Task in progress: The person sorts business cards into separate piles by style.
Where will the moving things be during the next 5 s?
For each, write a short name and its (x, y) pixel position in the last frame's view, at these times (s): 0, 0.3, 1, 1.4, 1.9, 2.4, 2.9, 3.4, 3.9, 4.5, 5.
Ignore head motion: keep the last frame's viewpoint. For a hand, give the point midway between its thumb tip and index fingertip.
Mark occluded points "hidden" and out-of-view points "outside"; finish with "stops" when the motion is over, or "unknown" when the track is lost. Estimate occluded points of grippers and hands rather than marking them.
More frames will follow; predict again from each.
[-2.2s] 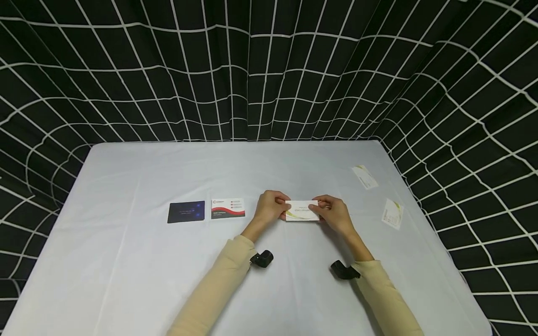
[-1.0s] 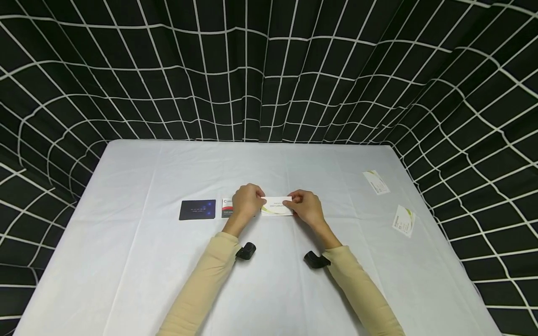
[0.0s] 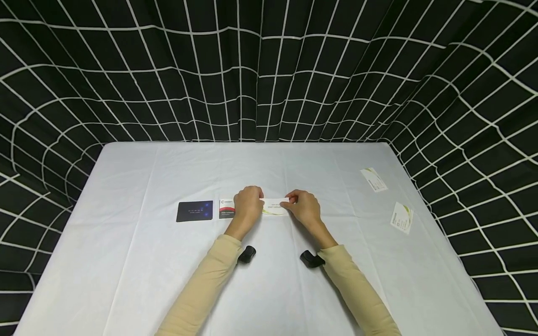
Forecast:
white business card with yellow-green corner and text lines: (402, 217) (402, 217) (402, 217) (402, 217) (403, 215) (400, 214) (397, 217) (384, 211) (354, 206) (300, 203) (275, 205)
left hand: (267, 201) (267, 201) (277, 200) (325, 201) (380, 210) (385, 212) (389, 212) (383, 215) (349, 206) (293, 202) (267, 202)
right hand: (289, 201) (290, 202) (292, 204) (341, 200) (410, 212) (406, 211) (402, 209) (399, 208) (374, 208) (319, 206) (296, 210)

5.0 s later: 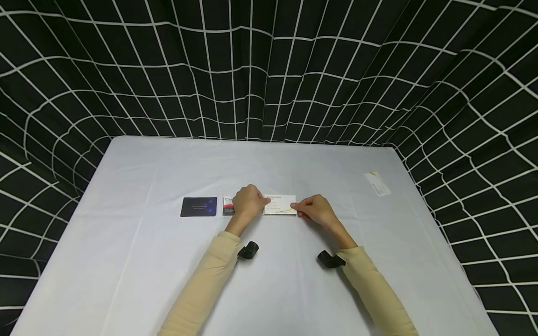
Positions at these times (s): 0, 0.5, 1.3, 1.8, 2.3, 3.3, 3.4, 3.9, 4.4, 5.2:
white business card with yellow-green accent: (377, 184) (377, 184) (377, 184) (377, 184) (377, 184) (377, 183) (375, 183) (348, 186) (312, 193) (279, 206)
left hand: (272, 201) (269, 203) (269, 201) (289, 201) (350, 185) (373, 176) (370, 179) (343, 183) (306, 195) (270, 202)
right hand: (301, 210) (299, 212) (298, 212) (308, 206) (369, 197) (389, 183) (388, 182) (367, 184) (331, 196) (298, 208)

